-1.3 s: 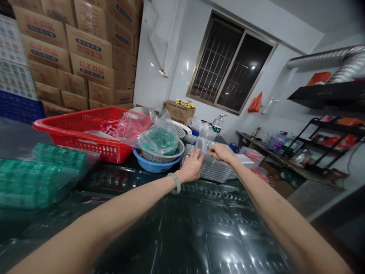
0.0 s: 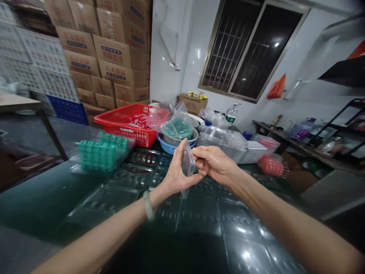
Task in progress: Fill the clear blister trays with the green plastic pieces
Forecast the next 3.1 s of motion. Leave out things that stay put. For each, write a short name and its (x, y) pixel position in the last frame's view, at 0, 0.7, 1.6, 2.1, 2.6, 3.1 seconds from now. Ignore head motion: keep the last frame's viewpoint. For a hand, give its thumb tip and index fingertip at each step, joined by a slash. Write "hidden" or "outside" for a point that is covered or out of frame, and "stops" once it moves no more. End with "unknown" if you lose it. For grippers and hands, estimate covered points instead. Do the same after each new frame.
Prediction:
small stack of clear blister trays: (188, 164) (172, 268) (180, 263) (180, 258) (189, 260) outside
left hand: (201, 178)/(185, 144) (177, 199)/(191, 186) (182, 199)/(196, 189) (180, 197)/(197, 190) (200, 211)/(195, 184) (216, 237)/(212, 200)
right hand: (193, 150)/(197, 158) (172, 239)/(176, 244) (178, 237)/(181, 248) (178, 234)/(180, 246) (194, 228)/(198, 243) (215, 251)/(223, 263)

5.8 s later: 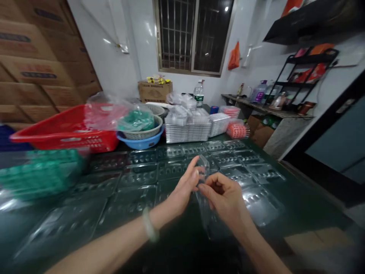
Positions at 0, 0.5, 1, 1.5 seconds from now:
clear blister tray: (206, 194) (175, 224) (177, 224) (191, 223)
left hand: (197, 175)/(198, 160) (160, 192)/(192, 185) (161, 193)/(192, 186) (192, 193)/(188, 185)
right hand: (201, 185)/(205, 192) (168, 224)/(170, 235) (170, 224)/(172, 236) (198, 225)/(201, 233)

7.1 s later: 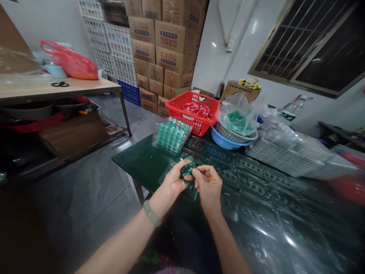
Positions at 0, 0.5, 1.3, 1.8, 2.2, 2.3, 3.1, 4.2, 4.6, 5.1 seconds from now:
handful of green plastic pieces: (187, 169) (182, 173) (192, 176) (195, 178) (188, 179) (189, 182) (189, 184) (169, 173) (174, 170) (183, 175)
green plastic piece: hidden hidden hidden (204, 178) (206, 176) (204, 175) (196, 174) (194, 143) stops
left hand: (192, 161)/(187, 163) (186, 163)/(181, 164) (196, 167)/(191, 167) (198, 169)/(194, 166) (193, 171)/(190, 166) (194, 172)/(192, 168) (195, 176)/(193, 174) (173, 165)/(173, 164) (177, 161)/(178, 161) (185, 165)/(187, 164)
right hand: (195, 170)/(198, 172) (191, 172)/(194, 175) (201, 175)/(201, 174) (207, 180)/(203, 176) (210, 176)/(205, 175) (208, 176)/(203, 174) (198, 176)/(197, 172) (194, 143)/(194, 143) (192, 140)/(193, 136) (191, 168)/(188, 163)

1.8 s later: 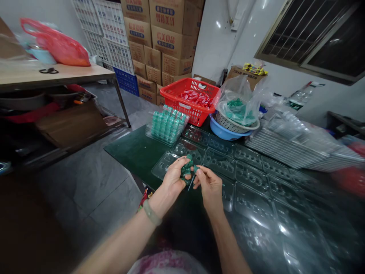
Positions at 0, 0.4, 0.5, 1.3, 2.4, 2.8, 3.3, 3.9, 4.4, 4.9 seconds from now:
handful of green plastic pieces: (186, 169) (178, 171) (179, 173) (179, 176) (159, 164) (165, 161) (173, 166) (177, 172) (178, 172) (170, 172)
green plastic piece: (196, 170) (198, 167) (195, 167) (187, 165) (190, 133) stops
green plastic piece: hidden hidden hidden hidden hidden hidden (180, 156) (183, 160) (196, 138) (195, 135)
left hand: (190, 160)/(187, 157) (183, 162)/(182, 157) (184, 164)/(182, 159) (186, 168)/(184, 166) (164, 156)/(164, 155) (168, 152)/(169, 151) (175, 156)/(179, 154) (181, 160)/(184, 161) (181, 159)/(184, 162) (171, 157)/(179, 160)
right hand: (199, 172)/(195, 167) (202, 167)/(197, 166) (200, 167)/(195, 166) (190, 167)/(189, 163) (190, 133)/(190, 133) (187, 130)/(188, 126) (183, 159)/(180, 154) (188, 162)/(184, 156) (198, 140)/(197, 137) (194, 135)/(194, 135)

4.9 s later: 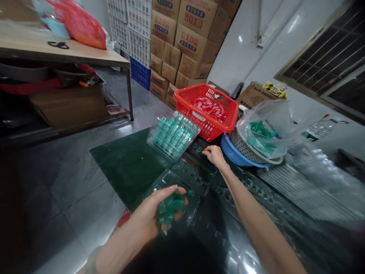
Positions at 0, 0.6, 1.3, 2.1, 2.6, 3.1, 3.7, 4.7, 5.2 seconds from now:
handful of green plastic pieces: (169, 209) (157, 204) (179, 219) (188, 223) (191, 231) (187, 228) (190, 227) (183, 228) (176, 219)
green plastic piece: (191, 193) (192, 197) (195, 216) hidden hidden hidden hidden hidden hidden
green plastic piece: hidden hidden hidden hidden hidden (198, 209) (200, 208) (216, 170) (209, 155)
left hand: (175, 187)/(183, 190) (161, 185)/(171, 184) (191, 212)/(193, 197) (203, 228)/(205, 223) (209, 239)/(208, 233) (197, 210)/(194, 206) (202, 210)/(202, 209) (193, 202)/(194, 207) (181, 194)/(188, 200)
right hand: (203, 152)/(203, 152) (193, 196)/(189, 187) (196, 207)/(199, 200) (200, 208)/(203, 196) (200, 214)/(205, 201) (203, 215)/(201, 205) (203, 214)/(199, 201) (218, 174)/(216, 166) (210, 156)/(208, 153)

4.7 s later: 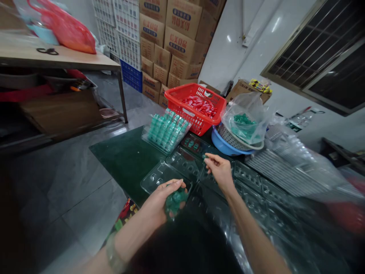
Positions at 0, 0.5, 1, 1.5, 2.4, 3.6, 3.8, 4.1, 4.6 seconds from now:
handful of green plastic pieces: (175, 201) (169, 196) (170, 196) (165, 200) (175, 194) (172, 205) (165, 197) (178, 193) (185, 202)
green plastic piece: (204, 157) (200, 148) stops
left hand: (182, 180)/(184, 186) (173, 176)/(179, 182) (174, 178)/(180, 181) (172, 180)/(178, 183) (182, 174)/(185, 181) (179, 182)/(183, 189) (170, 177)/(178, 178) (180, 176)/(188, 176) (188, 183)/(196, 189)
right hand: (205, 159)/(204, 154) (200, 148)/(199, 146) (201, 149)/(199, 149) (205, 148)/(200, 141) (203, 151)/(199, 151) (197, 145)/(199, 146) unknown

